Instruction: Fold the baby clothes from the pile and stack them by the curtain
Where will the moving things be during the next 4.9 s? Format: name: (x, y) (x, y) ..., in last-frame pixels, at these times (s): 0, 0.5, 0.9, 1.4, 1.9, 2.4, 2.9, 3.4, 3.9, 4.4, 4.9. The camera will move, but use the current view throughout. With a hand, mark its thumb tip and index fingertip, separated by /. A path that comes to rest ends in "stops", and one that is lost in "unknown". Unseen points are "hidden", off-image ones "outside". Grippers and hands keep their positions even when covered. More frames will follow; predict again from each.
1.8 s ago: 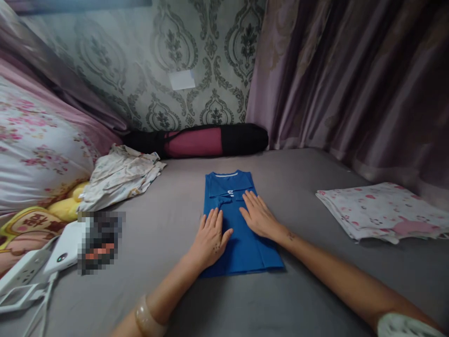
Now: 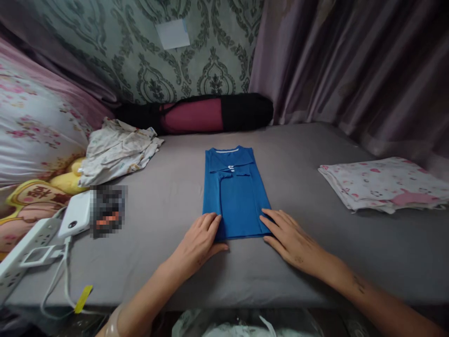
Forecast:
blue baby shirt: (235, 193) (235, 193) (235, 193) (234, 181) stops
left hand: (228, 245)/(226, 218) (210, 244)/(222, 236) (207, 234)/(224, 223) (212, 201)/(212, 205) (212, 195)/(209, 190) (225, 202)/(228, 192) (234, 209)/(233, 193) (229, 205)/(228, 190) (223, 201)/(214, 185) (216, 193)/(208, 181) (213, 192)/(209, 179)
right hand: (267, 237)/(257, 218) (282, 233)/(258, 224) (281, 226)/(260, 214) (268, 198)/(262, 201) (266, 196)/(263, 187) (251, 202)/(243, 189) (239, 215)/(235, 197) (242, 212)/(237, 195) (250, 202)/(251, 183) (249, 201)/(242, 184) (244, 206)/(231, 193)

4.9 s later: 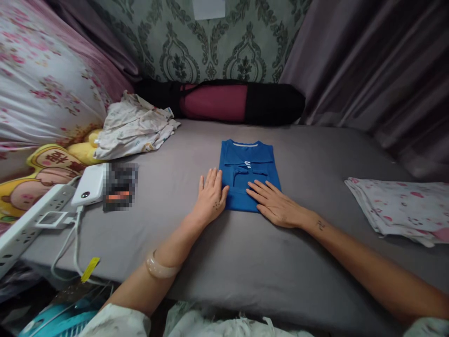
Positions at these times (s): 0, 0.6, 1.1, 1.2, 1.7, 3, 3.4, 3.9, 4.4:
blue baby shirt: (248, 176) (248, 176) (248, 176) (248, 176) (248, 176) (248, 176) (249, 175) (250, 174) (253, 199)
left hand: (228, 187)/(224, 173) (240, 207)/(242, 193) (245, 214)/(245, 199) (244, 211)/(245, 196) (243, 211)/(244, 195) (244, 207)/(247, 208) (241, 207)/(246, 204) (215, 200)/(232, 190) (208, 225)/(228, 218)
right hand: (259, 207)/(246, 191) (249, 219)/(241, 199) (254, 224)/(245, 204) (260, 218)/(253, 197) (266, 211)/(262, 192) (263, 214)/(254, 198) (277, 207)/(261, 194) (288, 206)/(267, 192) (311, 240)/(280, 222)

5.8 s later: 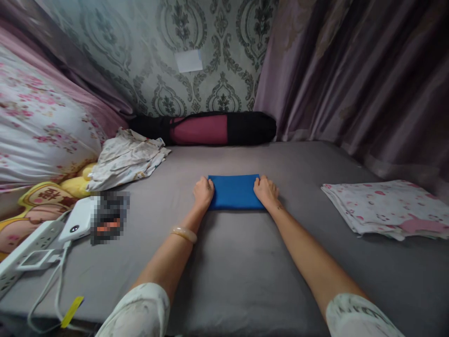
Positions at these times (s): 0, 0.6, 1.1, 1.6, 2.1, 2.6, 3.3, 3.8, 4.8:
left hand: (210, 180)/(208, 183) (218, 178)/(213, 176) (233, 187)/(229, 178) (230, 186)/(222, 178) (225, 185)/(215, 178) (221, 184)/(212, 178) (216, 179)/(216, 176) (188, 173)/(197, 172) (188, 172)/(197, 171)
right hand: (259, 179)/(261, 182) (253, 176)/(255, 175) (236, 189)/(233, 179) (237, 186)/(239, 177) (244, 184)/(250, 175) (249, 184)/(255, 177) (227, 185)/(229, 176) (217, 186)/(221, 176) (203, 193)/(205, 180)

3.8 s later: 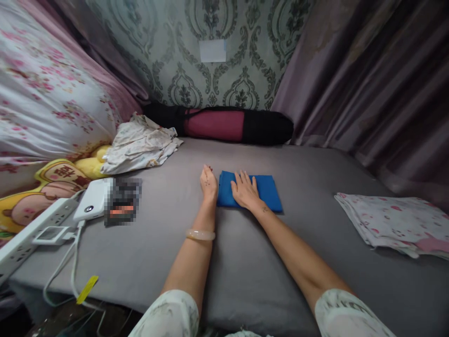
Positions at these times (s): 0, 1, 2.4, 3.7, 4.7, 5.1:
left hand: (204, 166)/(211, 165) (204, 165)/(212, 165) (238, 181)/(229, 172) (234, 173)/(231, 169) (218, 200)/(232, 200) (242, 179)/(240, 171)
right hand: (231, 182)/(234, 173) (216, 187)/(218, 174) (260, 183)/(265, 175) (267, 179)/(262, 173) (276, 205)/(263, 205) (252, 179)/(250, 170)

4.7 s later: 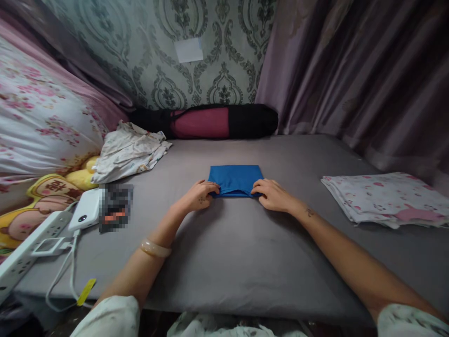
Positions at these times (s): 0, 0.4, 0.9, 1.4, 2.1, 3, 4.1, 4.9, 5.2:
left hand: (207, 197)/(220, 196) (229, 174)/(227, 166) (233, 178)/(228, 169) (234, 178)/(224, 168) (223, 171)/(217, 167) (203, 162)/(209, 164) (220, 167)/(218, 162) (228, 175)/(217, 168) (227, 176)/(217, 169)
right hand: (262, 195)/(251, 197) (238, 173)/(237, 164) (236, 179)/(235, 171) (243, 176)/(247, 167) (244, 172)/(249, 165) (221, 172)/(226, 164) (232, 172)/(234, 163) (243, 174)/(250, 167) (247, 175)/(252, 166)

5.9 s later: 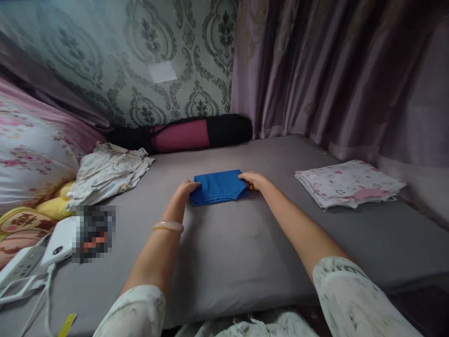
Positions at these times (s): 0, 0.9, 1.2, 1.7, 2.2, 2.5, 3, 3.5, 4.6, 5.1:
blue baby shirt: (218, 186) (304, 179) (342, 177) (351, 175) (348, 180) (346, 180) (347, 180) (347, 180) hidden hidden
left hand: (201, 184)/(196, 186) (281, 171)/(281, 165) (317, 171)/(311, 160) (332, 174)/(317, 165) (331, 175)/(318, 171) (340, 185)/(326, 173) (316, 203)/(322, 202) (219, 196)/(222, 192) (111, 186)/(115, 187) (82, 195)/(78, 192)
right hand: (238, 178)/(242, 179) (328, 170)/(329, 170) (373, 164)/(370, 165) (384, 160)/(379, 159) (381, 168)/(378, 167) (382, 171)/(378, 168) (343, 169)/(351, 168) (336, 162)/(344, 155) (216, 187)/(215, 188) (217, 187)/(215, 188)

